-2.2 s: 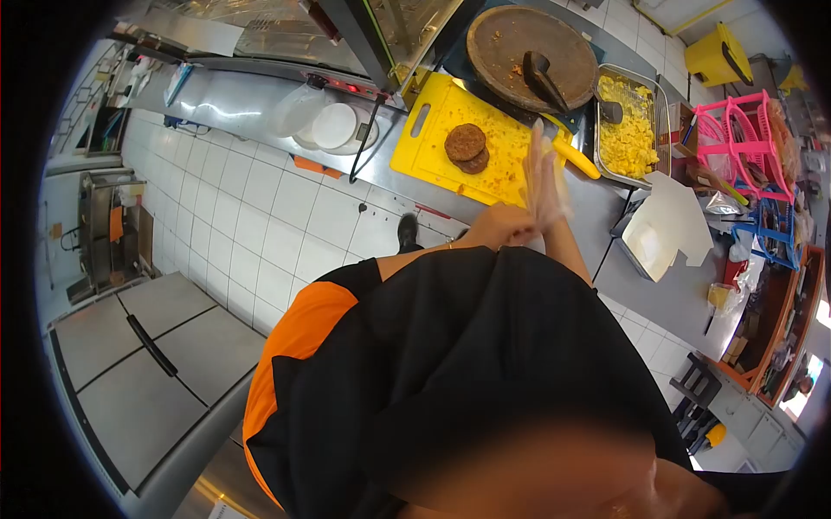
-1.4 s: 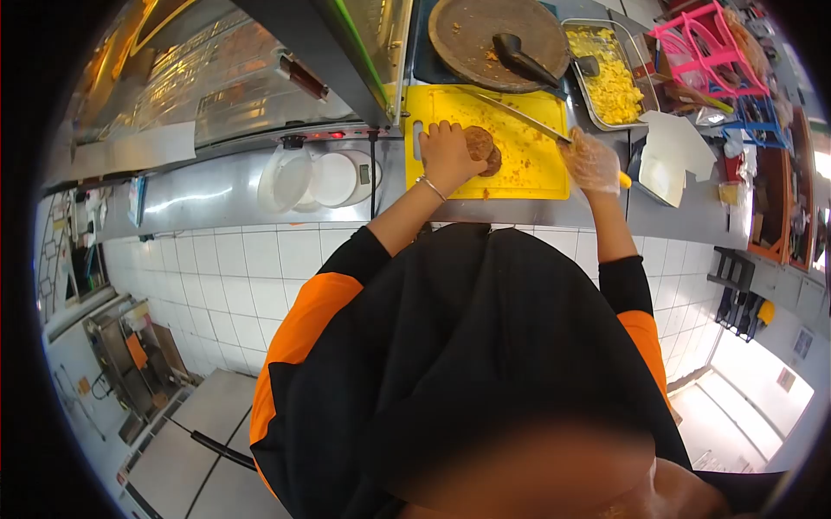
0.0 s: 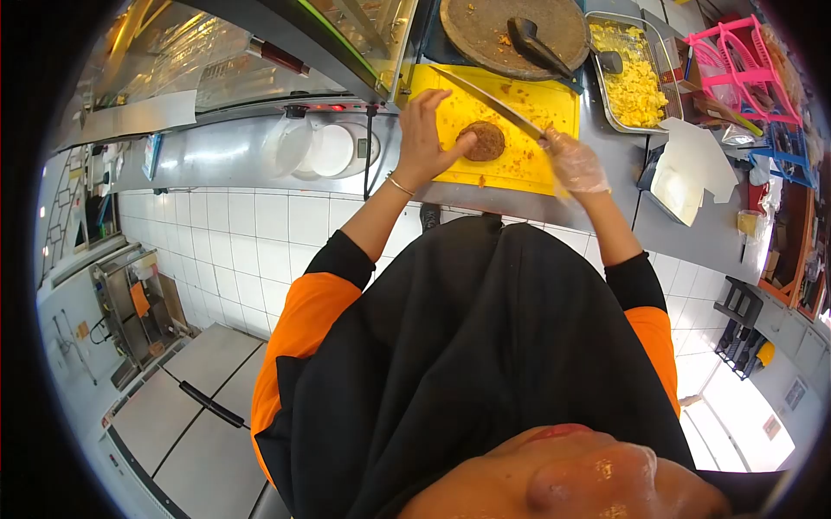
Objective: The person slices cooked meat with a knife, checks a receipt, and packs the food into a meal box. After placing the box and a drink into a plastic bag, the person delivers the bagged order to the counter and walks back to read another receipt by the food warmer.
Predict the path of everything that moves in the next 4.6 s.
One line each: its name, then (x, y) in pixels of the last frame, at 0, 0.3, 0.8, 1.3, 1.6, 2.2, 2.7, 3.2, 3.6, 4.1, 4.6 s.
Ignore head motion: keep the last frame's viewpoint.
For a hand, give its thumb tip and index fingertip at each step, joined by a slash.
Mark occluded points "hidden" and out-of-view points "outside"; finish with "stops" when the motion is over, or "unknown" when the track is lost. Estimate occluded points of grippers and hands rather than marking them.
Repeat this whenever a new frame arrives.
yellow-handled knife: (508, 113) (483, 143) (504, 126) (493, 133) (491, 132) (490, 128) (487, 121) (514, 103) stops
left hand: (472, 133)/(449, 92) (448, 97)/(437, 83) (470, 132)/(460, 117) (476, 110)/(474, 81) (478, 109)/(475, 76) (474, 100)/(466, 63) (454, 123)/(440, 88) (404, 173)/(393, 153) (386, 176)/(381, 159) (331, 172)/(328, 160) (340, 170)/(339, 158)
right hand: (543, 141)/(547, 136) (509, 176)/(514, 169) (530, 168)/(534, 162) (519, 165)/(523, 152) (522, 168)/(521, 153) (522, 165)/(523, 153) (522, 155)/(511, 136) (486, 176)/(467, 162) (486, 143)/(482, 112) (498, 152)/(492, 137) (483, 144)/(476, 126)

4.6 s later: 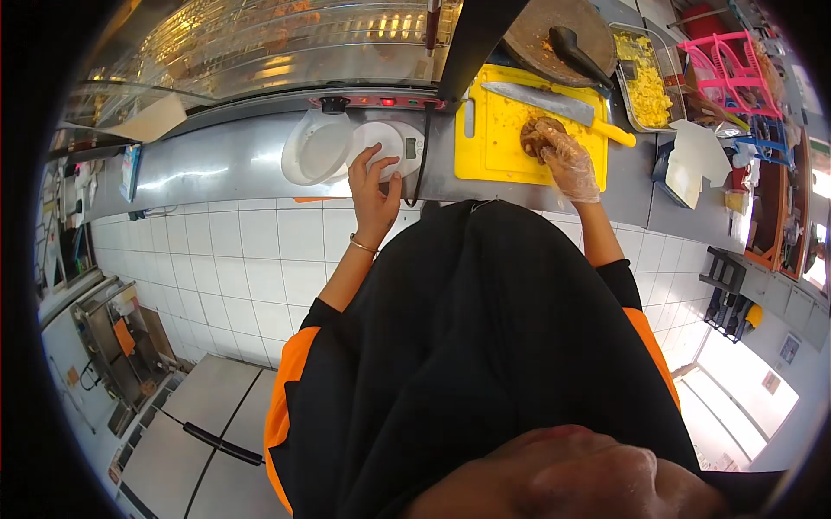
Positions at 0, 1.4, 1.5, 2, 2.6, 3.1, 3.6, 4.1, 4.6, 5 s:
stack of cooked meat patties: (541, 138) hidden hidden (649, 160) (692, 179) (698, 176) hidden hidden hidden hidden
white paper receipt: hidden hidden hidden hidden (692, 153) (686, 134) (649, 98) (627, 96) (612, 98) (617, 105)
metal serving tongs: (625, 69) (625, 69) (625, 69) (625, 69) (625, 69) (625, 69) (625, 69) (626, 69) (659, 70) (641, 115)
right hand: (547, 145)/(541, 128) (535, 119)/(528, 103) (537, 119)/(529, 104) (653, 152)/(658, 141) (686, 183)/(706, 168) (693, 169)/(703, 157) (627, 53)/(624, 51) (636, 65)/(635, 68) (666, 80)/(661, 76) (652, 125)/(650, 124)

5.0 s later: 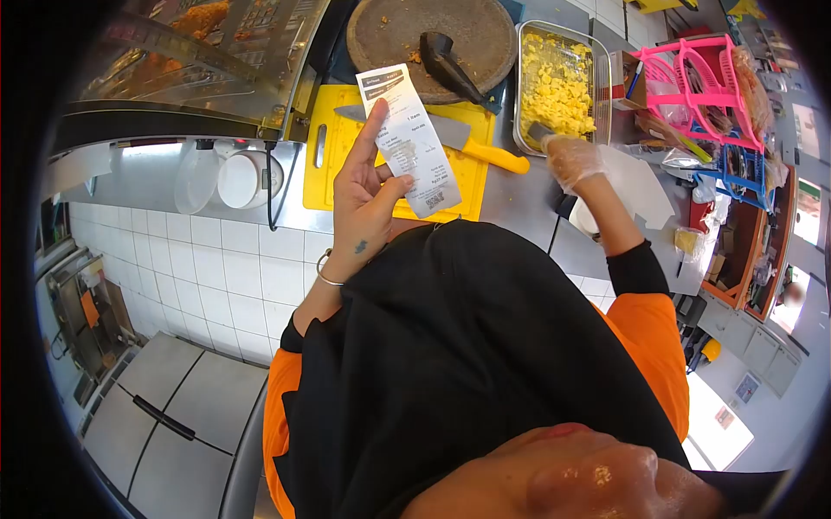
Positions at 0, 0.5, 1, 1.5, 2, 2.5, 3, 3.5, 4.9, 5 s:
white paper receipt: (409, 140) (401, 150) (410, 154) (447, 151) (443, 144) (456, 147) (441, 132) hidden (560, 134) (545, 150)
metal serving tongs: (543, 135) (534, 136) (550, 122) (615, 188) (603, 172) (533, 112) (531, 115) (564, 110) (533, 120) (533, 120)
left hand: (408, 177)/(385, 101) (398, 184)/(373, 114) (407, 187)/(382, 118) (441, 176)/(424, 109) (436, 165)/(422, 100) (447, 163)/(437, 105) (434, 148)/(424, 93) unknown
right hand: (555, 148)/(556, 147) (528, 152)/(545, 132) (541, 133)/(557, 118) (602, 201)/(619, 190) (598, 190)/(609, 178) (543, 136)/(553, 116) (541, 125)/(545, 117) (560, 114)/(573, 113) (606, 145)/(633, 124) (592, 164)/(616, 136)

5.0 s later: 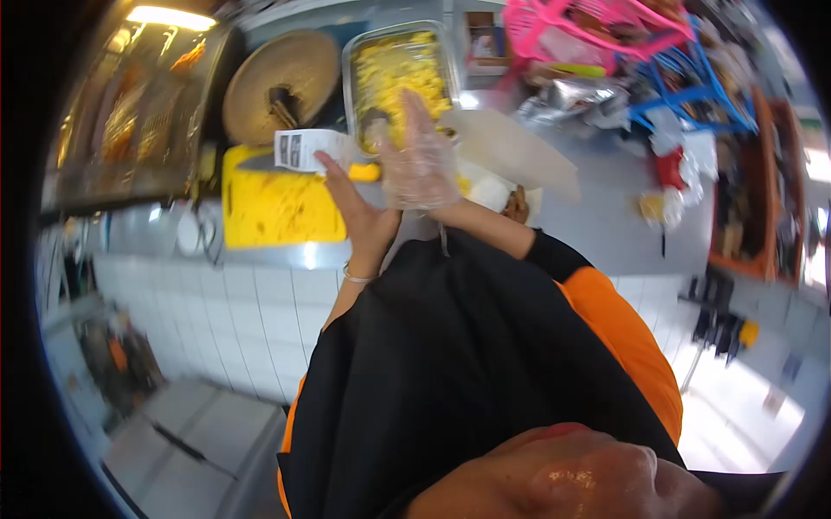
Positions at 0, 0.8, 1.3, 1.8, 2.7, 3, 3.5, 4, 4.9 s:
white paper receipt: (313, 151) (203, 255) (181, 293) (188, 286) (645, 179) (625, 192) (617, 209) (578, 236) (400, 300)
left hand: (407, 180)/(323, 150) (248, 252)/(210, 244) (203, 305)/(181, 292) (207, 301)/(173, 298) (646, 217)/(624, 154) (629, 220)/(604, 170) (624, 230)/(594, 189) (589, 254)/(548, 227) (409, 314)/(366, 293)
right hand: (377, 141)/(399, 97) (283, 255)/(272, 240) (211, 134)/(211, 127) (220, 161)/(207, 151) (745, 159)/(741, 156) (734, 83)/(732, 89) (753, 96)/(762, 90) (643, 110)/(639, 109) (609, 188)/(605, 189)

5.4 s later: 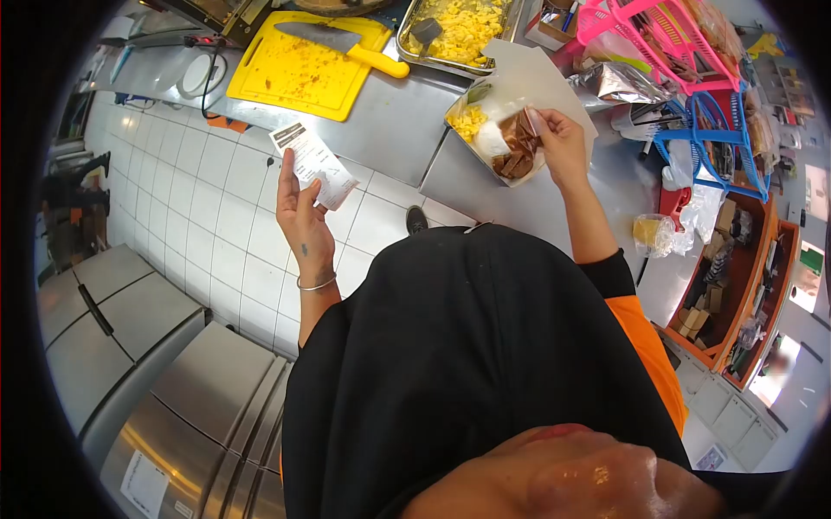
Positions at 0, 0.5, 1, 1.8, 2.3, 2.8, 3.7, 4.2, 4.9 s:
orange and white meal box: (508, 123) (508, 123) (508, 123) (508, 123) (508, 123) (508, 123) (518, 166) (536, 163) (535, 171)
white paper receipt: (313, 165) (341, 149) (648, 207) (588, 188) (592, 191) (560, 131) stops
black pen: (641, 270) (641, 270) (641, 270) (622, 282) (621, 190) (611, 170) (612, 181) stops
orange-red sauce packet: (512, 130) (488, 120) (488, 120) (488, 120) (488, 120) (488, 120) hidden hidden hidden
brown sauce packet: (525, 132) (712, 146) (758, 150) hidden hidden hidden hidden hidden hidden
left hand: (317, 178)/(292, 145) (356, 167)/(336, 126) (636, 225)/(649, 191) (590, 201)/(596, 169) (590, 204)/(599, 172) (630, 193)/(642, 173) (491, 143)/(482, 104) (496, 120)/(483, 125) (417, 116)/(407, 106)
right hand: (529, 112)/(525, 113) (721, 144)/(714, 143) (761, 157)/(766, 154) (629, 288)/(633, 290) (612, 189)/(611, 186) (599, 203)/(614, 192) (523, 179)/(540, 152) (560, 173)/(579, 150) (537, 179)/(560, 151)

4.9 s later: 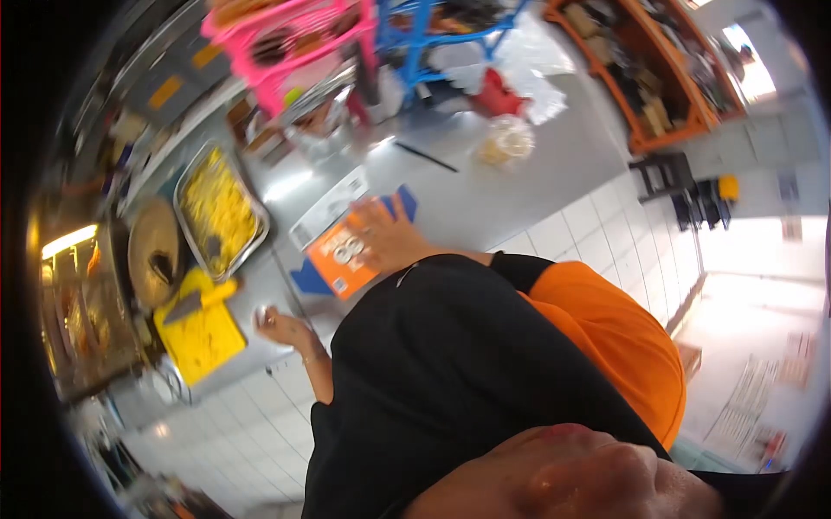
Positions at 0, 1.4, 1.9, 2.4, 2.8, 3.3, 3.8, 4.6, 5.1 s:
orange and white meal box: (351, 250) (355, 242) (355, 236) (364, 233) (390, 191) (390, 193) (390, 192) (393, 192) (536, 195)
left hand: (268, 303)/(259, 301) (319, 256)/(318, 256) (369, 258)/(345, 221) (380, 259)/(380, 234) (408, 217)/(410, 191) (405, 219)/(403, 190) (404, 220)/(405, 193) (359, 243)/(351, 224) (410, 255)/(389, 254)
right hand: (360, 252)/(347, 215) (365, 226)/(374, 193) (389, 240)/(357, 223) (466, 110)/(459, 97) (517, 94)/(514, 98) (546, 103)/(543, 104) (409, 209)/(417, 200) (426, 207)/(385, 172) (563, 212)/(567, 206)

